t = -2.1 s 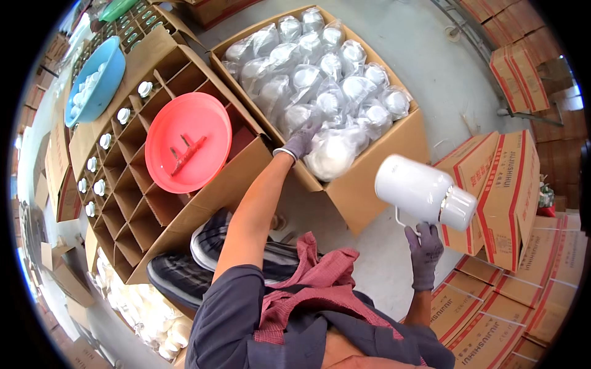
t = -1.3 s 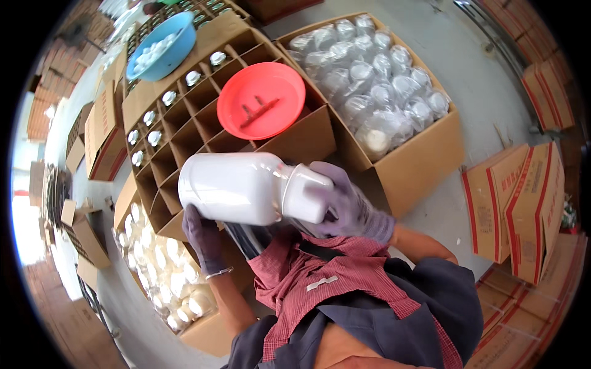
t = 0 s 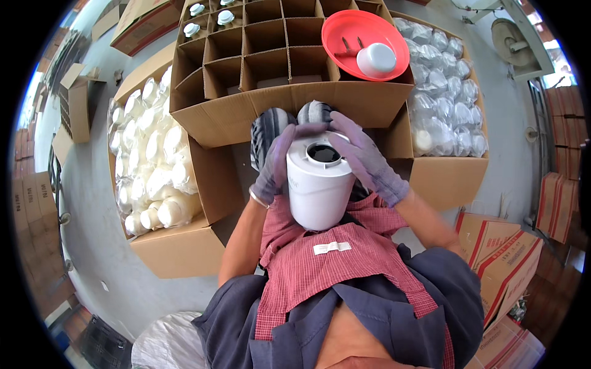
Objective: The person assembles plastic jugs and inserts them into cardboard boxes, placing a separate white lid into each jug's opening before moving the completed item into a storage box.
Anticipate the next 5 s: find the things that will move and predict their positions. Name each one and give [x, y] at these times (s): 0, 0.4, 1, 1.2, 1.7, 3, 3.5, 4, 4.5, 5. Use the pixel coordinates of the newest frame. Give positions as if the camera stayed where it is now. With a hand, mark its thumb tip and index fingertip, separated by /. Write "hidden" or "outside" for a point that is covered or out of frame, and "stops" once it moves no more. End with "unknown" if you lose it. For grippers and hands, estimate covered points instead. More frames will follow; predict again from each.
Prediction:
white plastic jug body: [319, 192] [324, 204] [318, 205] [340, 199] [333, 223] [293, 192] [315, 179] [305, 165] stops
white round jug base with black center: [322, 154] [320, 172] [307, 178] [364, 179] [390, 203] [280, 27] [299, 24] [293, 41] stops
silver glass liner with white stopper: outside outside outside outside outside outside outside outside outside [273, 94]
left hand: [292, 126]/[321, 132] [293, 190]/[300, 174] [313, 223]/[312, 190] [285, 176]/[282, 156] [310, 191]/[321, 180] [322, 200]/[331, 196] [309, 215]/[317, 214] [229, 81]/[244, 74] [277, 34]/[243, 14] [275, 111]/[244, 57]
right hand: [337, 137]/[334, 119] [303, 143]/[292, 137] [283, 150]/[277, 143] [348, 155]/[337, 144] [380, 256]/[359, 199] [309, 55]/[283, 9] [297, 14]/[292, 9] outside outside [336, 110]/[325, 100]

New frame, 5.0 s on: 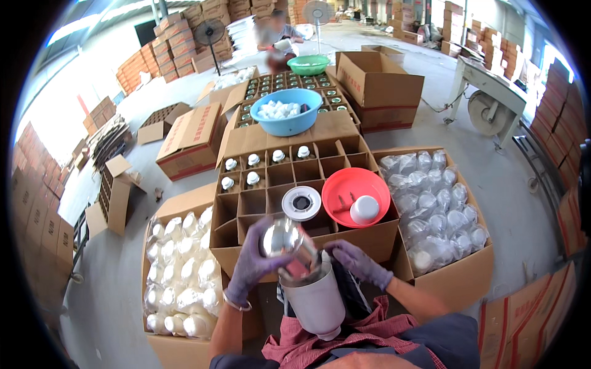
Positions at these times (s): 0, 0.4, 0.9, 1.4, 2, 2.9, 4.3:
white plastic jug body: [315, 300] [304, 322] [292, 305] [294, 296] [316, 296] [322, 303] [329, 316]
white round jug base with black center: [301, 203] [301, 203] [301, 203] [301, 203] [301, 203] [302, 228] [326, 294]
silver glass liner with white stopper: [289, 247] [295, 265] [302, 286] [315, 268] [317, 278] [320, 294] hidden
left hand: [290, 259]/[269, 220] [272, 321]/[277, 309] [282, 314]/[283, 299] [291, 301]/[294, 290] [310, 285]/[299, 280] [270, 225]/[299, 218] [326, 312]/[325, 287]
right hand: [336, 255]/[329, 249] [345, 319]/[337, 301] [305, 321]/[285, 268] [304, 305]/[307, 236] [346, 310]/[340, 292] [311, 228]/[292, 223] [318, 283]/[309, 276]

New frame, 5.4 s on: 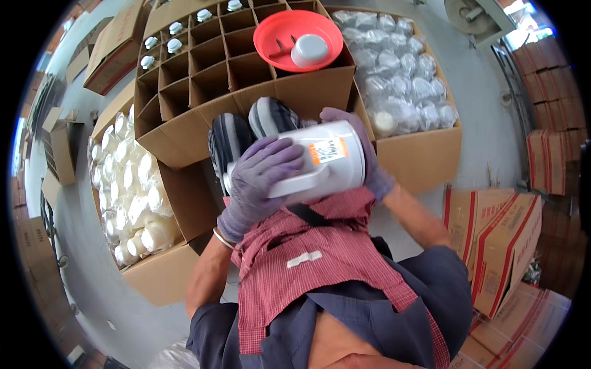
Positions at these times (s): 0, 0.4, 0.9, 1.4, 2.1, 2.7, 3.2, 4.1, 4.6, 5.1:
white plastic jug body: [305, 166] [298, 156] [257, 140] [192, 93] [212, 139] [221, 170] [224, 173] [278, 187] [270, 192] [272, 194]
white cup lid: [309, 50] [309, 50] [309, 50] [257, 106] hidden hidden hidden [252, 132] [245, 142] [248, 144]
white round jug base with black center: [357, 152] [349, 141] [288, 110] [260, 107] [226, 105] [237, 146] [249, 154] hidden hidden hidden
red two-pronged tool: [282, 50] [282, 50] [282, 50] [282, 50] [293, 46] [262, 123] [256, 146] [305, 42] stops
clear plastic bag: hidden hidden hidden hidden hidden hidden hidden [413, 107] [397, 116] [435, 92]
left hand: [286, 177]/[292, 157] [275, 163]/[284, 144] [208, 145]/[213, 131] [195, 123]/[207, 105] [174, 140]/[182, 133] [205, 159]/[211, 151] [206, 143]/[215, 147] [254, 175]/[252, 156] [235, 200]/[226, 171] [175, 135]/[172, 117]
right hand: [339, 136]/[325, 117] [328, 123]/[314, 107] [285, 98]/[276, 69] [274, 113]/[253, 101] [277, 73]/[278, 68] [265, 119]/[253, 114] [259, 148]/[256, 141] [316, 79]/[316, 71] [409, 127]/[417, 127] [442, 91]/[442, 83]

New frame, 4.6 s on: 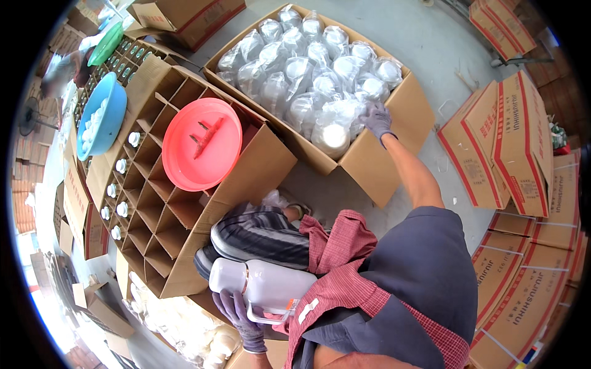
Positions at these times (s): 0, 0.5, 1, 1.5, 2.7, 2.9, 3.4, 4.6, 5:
white plastic jug body: [277, 288] [280, 288] [280, 288] [280, 288] [277, 296] [247, 333] [239, 317] [228, 332] [228, 332]
white cup lid: [228, 276] [231, 277] [231, 277] [231, 277] [234, 317] hidden hidden hidden hidden
clear plastic bag: [349, 113] [364, 80] [115, 164] [153, 244] [261, 300] [248, 336] [236, 319] [228, 332] [228, 332]
clear plastic bag: hidden hidden hidden hidden [197, 334] [197, 334] [197, 334] [192, 330] [184, 321]
left hand: [256, 306]/[235, 291] [181, 293]/[169, 278] [207, 191]/[158, 174] [160, 259]/[156, 244] [265, 319]/[261, 308] [269, 339]/[266, 330] [243, 335]/[242, 333] [199, 317]/[199, 316] [202, 324]/[202, 311]
right hand: [368, 110]/[375, 104] [372, 67]/[366, 56] [121, 28]/[112, 50] [210, 184]/[195, 172] [336, 271]/[329, 267] [250, 314]/[238, 318] [241, 293]/[228, 294] [223, 304]/[202, 302] [197, 286]/[188, 291]

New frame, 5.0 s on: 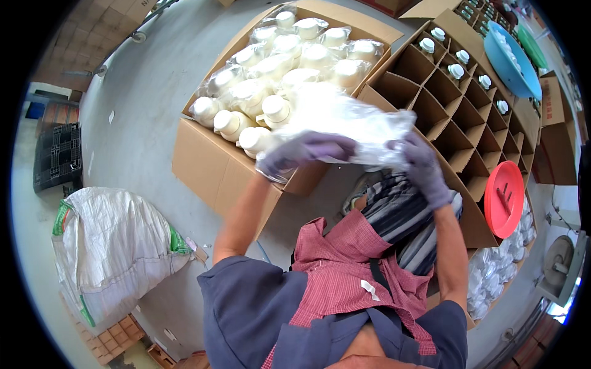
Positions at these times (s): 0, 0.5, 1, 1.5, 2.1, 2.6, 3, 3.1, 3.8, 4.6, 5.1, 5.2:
clear plastic bag: [351, 127] [450, 201] [441, 219] [432, 236] stops
cream cup lid: [253, 139] [257, 137] [368, 167] [502, 207] [508, 215] stops
cream plastic jug body: [260, 147] [260, 147] [260, 147] [250, 138] [468, 233] [409, 258] [409, 257] [409, 247] stops
cream round jug base with black center: hidden hidden hidden hidden [500, 202] [430, 236] [430, 237] [429, 232] [481, 195] [480, 147] stops
left hand: [338, 152]/[351, 150] [266, 144]/[246, 123] [343, 163]/[344, 133] [249, 138]/[240, 122] [385, 239]/[393, 218] [407, 195]/[427, 203] [422, 213]/[431, 213] [400, 204]/[420, 204] [468, 170]/[477, 182] [458, 206]/[470, 194] [455, 212]/[470, 202] [458, 203]/[468, 192]
right hand: [395, 158]/[389, 143] [428, 223]/[429, 218] [423, 213]/[448, 193] [491, 210]/[512, 197] [500, 239]/[500, 221] [453, 254]/[459, 244] [433, 267]/[445, 251] [454, 255]/[466, 242] [466, 226]/[505, 207] [470, 144]/[474, 139] [492, 103]/[495, 96] [505, 97]/[510, 88]

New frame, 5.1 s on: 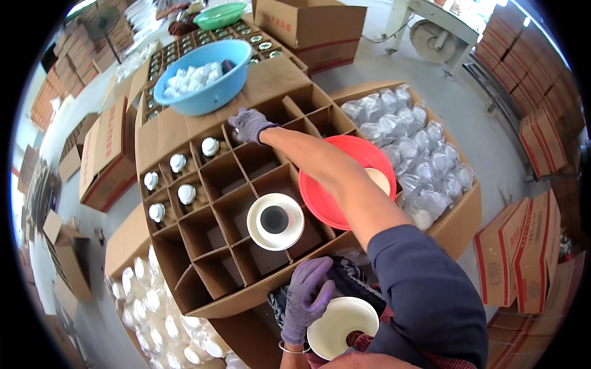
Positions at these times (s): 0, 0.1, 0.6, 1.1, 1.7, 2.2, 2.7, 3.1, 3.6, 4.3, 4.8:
silver glass liner with white stopper: [238, 136] [233, 126] [315, 261] [318, 352] [338, 368] [365, 303] [378, 327] [353, 329] [359, 345] hidden hidden
cream plastic jug body: [343, 329] [343, 329] [343, 329] [342, 343] outside [329, 340] [316, 349] [354, 341] [363, 353] [375, 356] [385, 341]
cream round jug base with black center: [275, 221] [275, 221] [275, 221] [275, 221] [275, 221] [275, 221] [275, 221] [265, 231] [288, 257] [352, 328] [395, 311]
left hand: [330, 285]/[326, 261] [319, 283]/[314, 260] [250, 291]/[218, 252] [316, 340]/[279, 304] [333, 322]/[310, 299] [310, 328]/[299, 320] [275, 325]/[267, 307] [349, 316]/[336, 307] [329, 294]/[311, 262] [359, 347]/[357, 322] [347, 326]/[346, 318]
right hand: [239, 135]/[234, 124] [229, 125]/[222, 108] [346, 213]/[342, 192] [379, 329]/[376, 313] outside [391, 366]/[392, 307] [377, 358]/[392, 318] [285, 232]/[265, 230] [290, 266]/[275, 250] [336, 316]/[319, 308] [412, 322]/[408, 302]

